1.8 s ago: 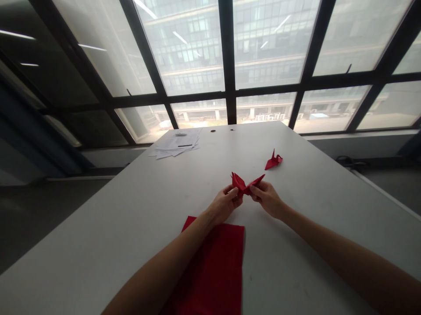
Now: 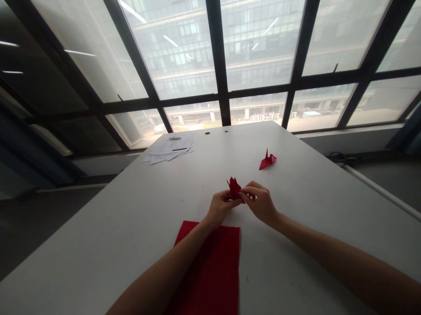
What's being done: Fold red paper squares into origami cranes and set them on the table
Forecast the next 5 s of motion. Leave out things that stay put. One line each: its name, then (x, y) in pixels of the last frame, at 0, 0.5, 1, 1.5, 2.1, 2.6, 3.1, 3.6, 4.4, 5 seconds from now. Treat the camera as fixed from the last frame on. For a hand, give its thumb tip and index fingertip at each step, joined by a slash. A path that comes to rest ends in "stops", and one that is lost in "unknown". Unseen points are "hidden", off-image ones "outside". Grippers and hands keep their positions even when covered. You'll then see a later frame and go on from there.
left hand: (243, 200)/(243, 194) (242, 199)/(241, 193) (243, 199)/(241, 194) (246, 201)/(245, 200) (235, 190)/(239, 191) (235, 191)/(237, 190) (238, 193)/(237, 190) (238, 194)/(233, 187) (229, 184)/(229, 175) (231, 189)/(234, 181)

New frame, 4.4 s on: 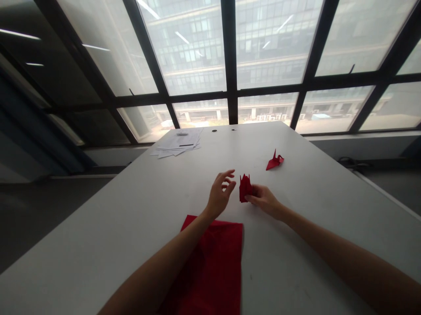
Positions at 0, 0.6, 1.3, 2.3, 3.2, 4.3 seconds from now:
left hand: (236, 182)/(236, 172) (237, 186)/(241, 179) (238, 188)/(238, 189) (240, 189)/(238, 190) (240, 191)/(238, 186) (241, 190)/(240, 189)

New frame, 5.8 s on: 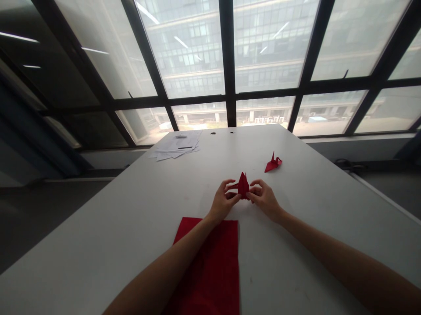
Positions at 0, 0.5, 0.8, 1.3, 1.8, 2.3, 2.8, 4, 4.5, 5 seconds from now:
left hand: (243, 195)/(236, 182) (242, 195)/(238, 184) (241, 195)/(238, 187) (236, 192)/(240, 191) (240, 194)/(238, 191) (240, 192)/(233, 182) (242, 194)/(235, 181) (243, 196)/(239, 180) (243, 198)/(237, 181) (243, 195)/(232, 175)

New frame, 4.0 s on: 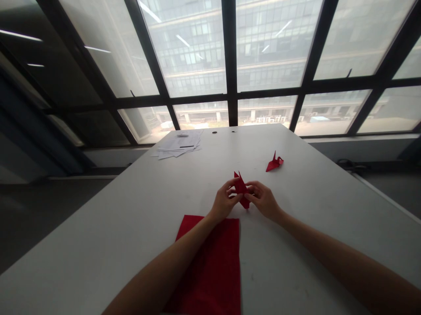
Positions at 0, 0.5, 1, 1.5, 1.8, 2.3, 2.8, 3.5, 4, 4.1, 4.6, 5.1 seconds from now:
left hand: (244, 195)/(240, 179) (245, 196)/(239, 180) (244, 194)/(233, 174) (244, 196)/(240, 182) (246, 198)/(244, 186) (244, 194)/(245, 195) (245, 195)/(246, 193) (246, 194)/(245, 188) (245, 194)/(245, 191) stops

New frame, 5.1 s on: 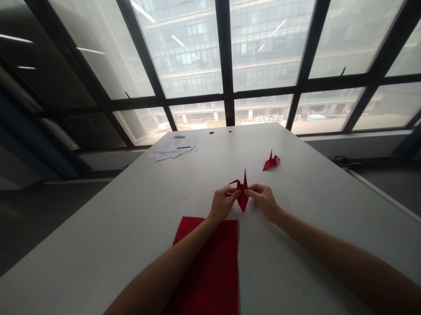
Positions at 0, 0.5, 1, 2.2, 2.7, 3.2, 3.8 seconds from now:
red origami crane: (243, 192) (242, 192) (241, 191) (250, 176) (248, 169) stops
left hand: (241, 190)/(242, 191) (241, 192)/(243, 192) (240, 191)/(241, 189) (226, 184)/(228, 180) (241, 181)/(238, 175) (243, 172)/(249, 172) (219, 218)/(227, 214)
right hand: (244, 190)/(245, 191) (245, 190)/(246, 192) (247, 183)/(246, 177) (249, 166)/(247, 170) (261, 164)/(258, 162) (261, 167)/(258, 171) (260, 196)/(257, 194)

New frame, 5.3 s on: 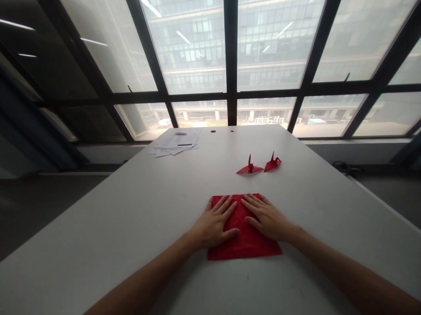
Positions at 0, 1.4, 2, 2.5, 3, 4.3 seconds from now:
red paper square: (241, 224) (240, 223) (240, 223) (240, 222) (239, 222) (236, 230)
right hand: (245, 219)/(239, 200) (249, 225)/(240, 203) (249, 226)/(241, 203) (249, 227)/(240, 203) (248, 225)/(241, 201) (254, 202)/(248, 198)

